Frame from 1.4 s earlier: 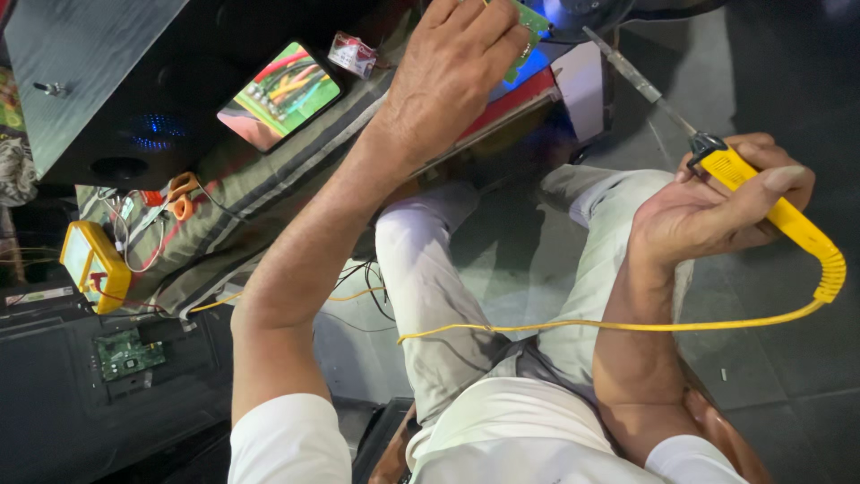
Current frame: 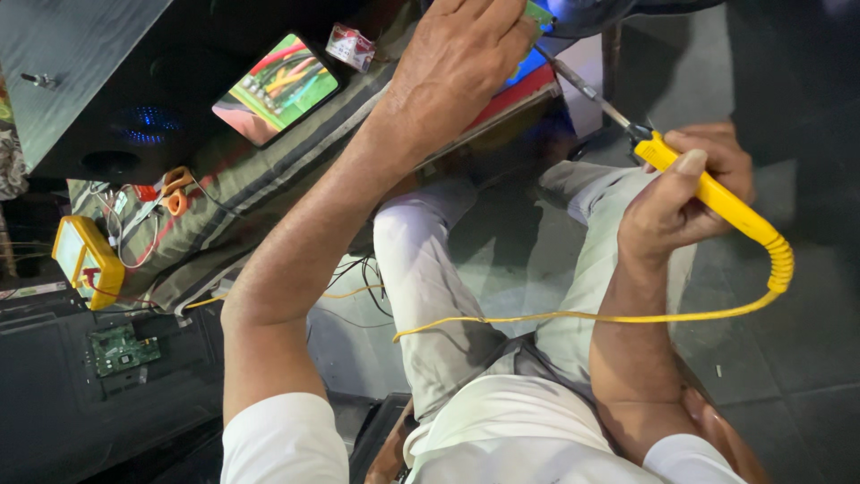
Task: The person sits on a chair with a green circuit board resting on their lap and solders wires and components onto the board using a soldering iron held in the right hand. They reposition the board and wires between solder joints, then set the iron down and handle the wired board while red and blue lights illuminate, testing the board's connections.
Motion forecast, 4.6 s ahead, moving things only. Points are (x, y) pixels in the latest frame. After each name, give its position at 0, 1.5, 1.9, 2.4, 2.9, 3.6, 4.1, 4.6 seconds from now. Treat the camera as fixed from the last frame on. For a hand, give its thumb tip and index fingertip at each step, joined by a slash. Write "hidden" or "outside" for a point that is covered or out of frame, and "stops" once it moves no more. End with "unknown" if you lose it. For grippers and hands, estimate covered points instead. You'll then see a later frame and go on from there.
yellow soldering iron: (658, 153) (645, 155) (650, 158) (650, 157) (647, 155) (681, 157) (684, 156) (689, 155)
green circuit board with wires: (511, 19) (492, 18) (492, 17) (491, 17) (489, 16) (491, 16) (493, 15) (504, 25)
left hand: (504, 57)/(518, 28) (511, 58)/(525, 25) (504, 60)/(521, 24) (505, 61)/(521, 26) (506, 59)/(522, 26) (502, 60)/(524, 20) (503, 64)/(505, 43) (505, 30)/(515, 0)
right hand: (693, 154)/(690, 147) (680, 154)/(675, 148) (682, 160)/(683, 151) (683, 159)/(681, 149) (682, 155)/(680, 148) (724, 162)/(713, 154) (730, 160)/(718, 155) (735, 159)/(720, 154)

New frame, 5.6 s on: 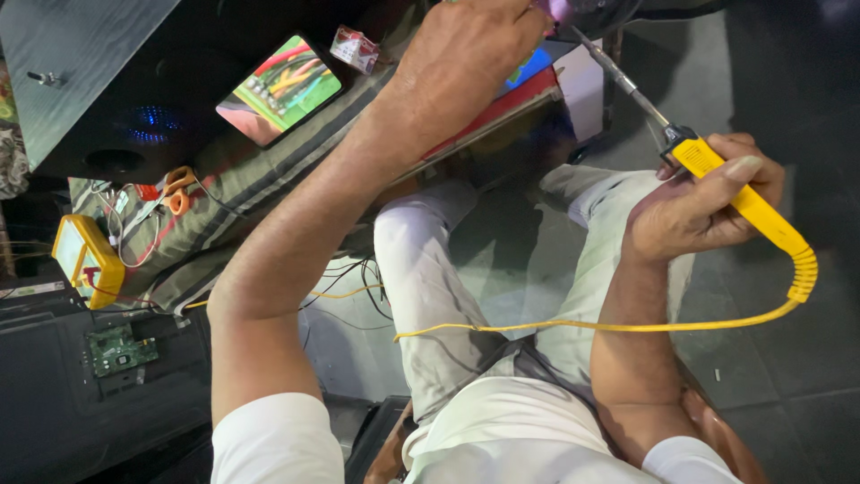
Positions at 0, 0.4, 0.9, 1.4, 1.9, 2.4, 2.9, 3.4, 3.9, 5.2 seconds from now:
yellow soldering iron: (696, 157) (695, 157) (692, 156) (659, 156) (647, 158) (646, 157) (636, 161) stops
left hand: (513, 41)/(533, 17) (518, 46)/(525, 30) (517, 50)/(528, 30) (515, 48)/(534, 18) (513, 50)/(532, 21) (522, 53)/(534, 27) (517, 51)/(534, 22) (516, 50)/(529, 23) (518, 50)/(533, 24) (513, 54)/(524, 33)
right hand: (742, 163)/(729, 155) (742, 163)/(733, 155) (734, 164)/(730, 154) (694, 159)/(693, 149) (683, 157)/(679, 150) (679, 156)/(674, 149) (664, 161)/(660, 154) (668, 166)/(659, 157) (664, 162)/(659, 155) (659, 161)/(653, 156)

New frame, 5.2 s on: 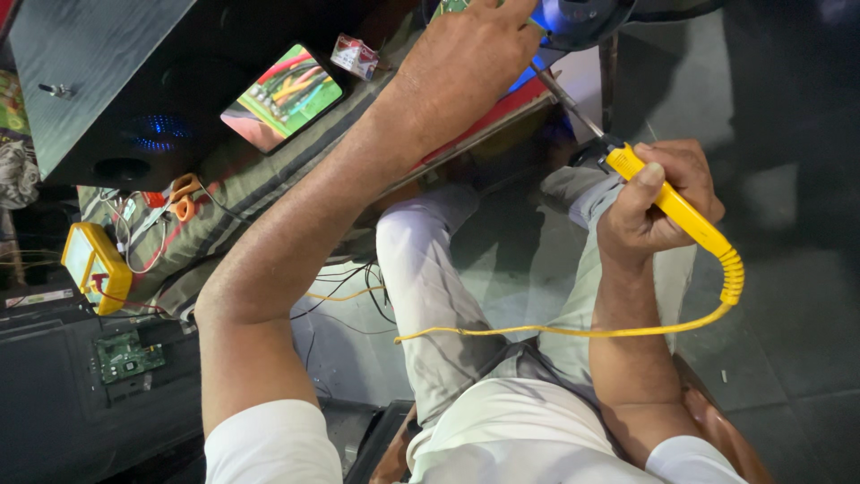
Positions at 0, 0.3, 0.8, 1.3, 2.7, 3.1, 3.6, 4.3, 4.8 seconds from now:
yellow soldering iron: (626, 164) (627, 164) (635, 164) (632, 162) (631, 161) (630, 161) (644, 165) (658, 167) (660, 166)
right hand: (655, 161)/(648, 157) (654, 162)/(650, 157) (665, 164)/(655, 157) (664, 162)/(657, 155) (663, 158)/(654, 154) (663, 161)/(655, 157) (680, 163)/(673, 161) (699, 168)/(687, 161) (699, 170)/(688, 162)

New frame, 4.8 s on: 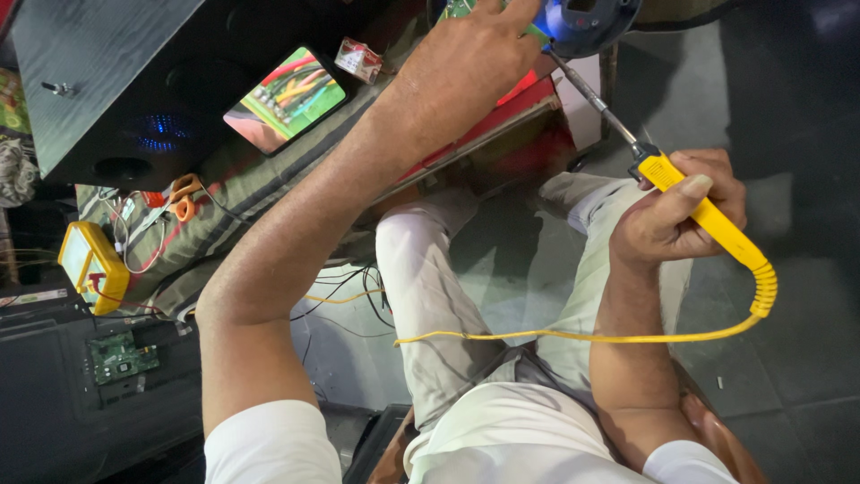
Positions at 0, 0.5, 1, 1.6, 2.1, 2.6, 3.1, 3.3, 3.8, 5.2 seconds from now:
yellow soldering iron: (660, 172) (672, 173) (712, 163) (712, 158) (707, 159) (702, 159) stops
left hand: (526, 69)/(521, 53) (513, 61)/(524, 41) (488, 117)/(499, 102) (514, 83)/(524, 55) (522, 73)/(535, 66) (525, 77)/(533, 61) (514, 66)/(534, 64) (514, 69)/(533, 67) (515, 87)/(520, 69) (487, 92)/(494, 89)
right hand: (698, 176)/(687, 168) (712, 177)/(702, 166) (757, 185)/(745, 169) (768, 179)/(744, 155) (764, 175)/(737, 154) (757, 175)/(728, 155) (758, 175)/(730, 154) (754, 174)/(725, 154) (753, 174)/(726, 151) (756, 174)/(732, 154)

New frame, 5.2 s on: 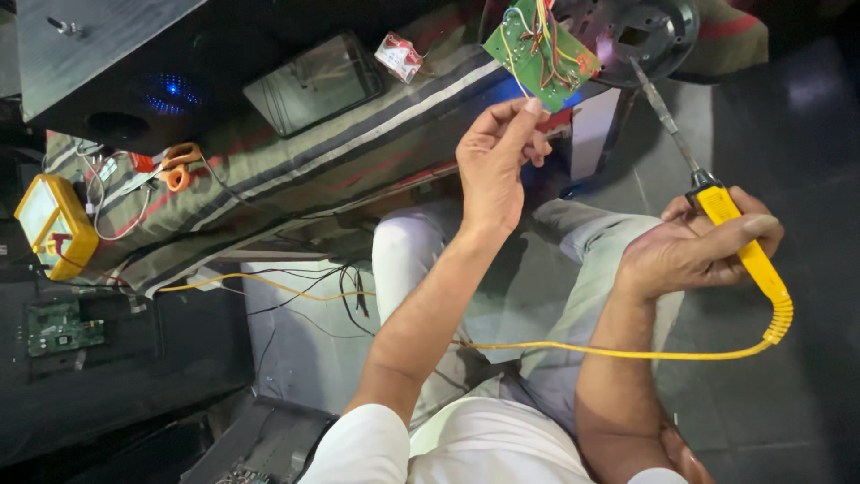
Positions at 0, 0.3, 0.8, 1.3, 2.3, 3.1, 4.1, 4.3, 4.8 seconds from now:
left hand: (528, 110)/(532, 107) (536, 101)/(517, 80) (544, 103)/(548, 83) (557, 106)/(562, 87) (560, 102)/(565, 85) stops
right hand: (770, 226)/(746, 204) (765, 227)/(744, 207) (763, 228)/(742, 210) (755, 224)/(740, 214) (754, 225)/(740, 215) (752, 224)/(740, 214) (754, 225)/(739, 213) (752, 224)/(736, 214) (754, 224)/(731, 214)

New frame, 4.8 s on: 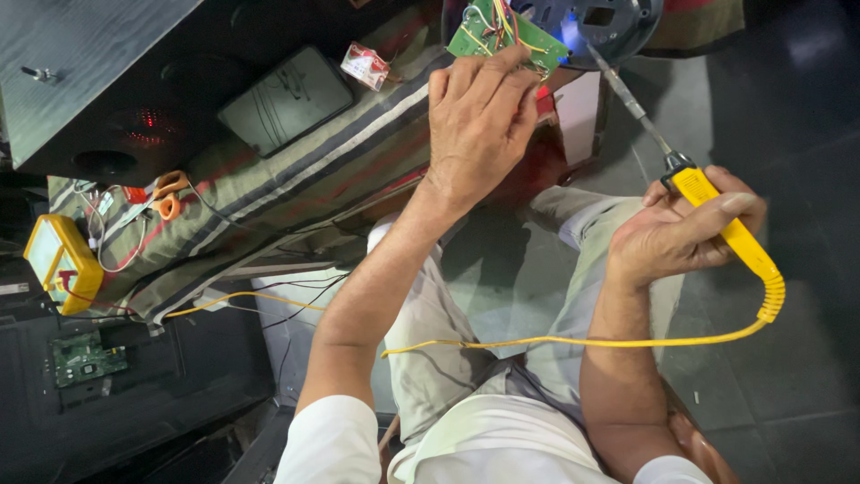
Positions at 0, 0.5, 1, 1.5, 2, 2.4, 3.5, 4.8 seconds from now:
left hand: (529, 92)/(531, 74) (531, 91)/(536, 71) (533, 91)/(534, 71) (530, 91)/(534, 68) (534, 89)/(535, 66) (523, 97)/(528, 75) (497, 113)/(496, 87) (437, 68)/(436, 38)
right hand: (741, 202)/(718, 193) (739, 199)/(714, 193) (739, 201)/(721, 191) (739, 200)/(721, 190) (739, 201)/(724, 191) (742, 203)/(730, 190) (735, 201)/(706, 180) (735, 203)/(708, 182)

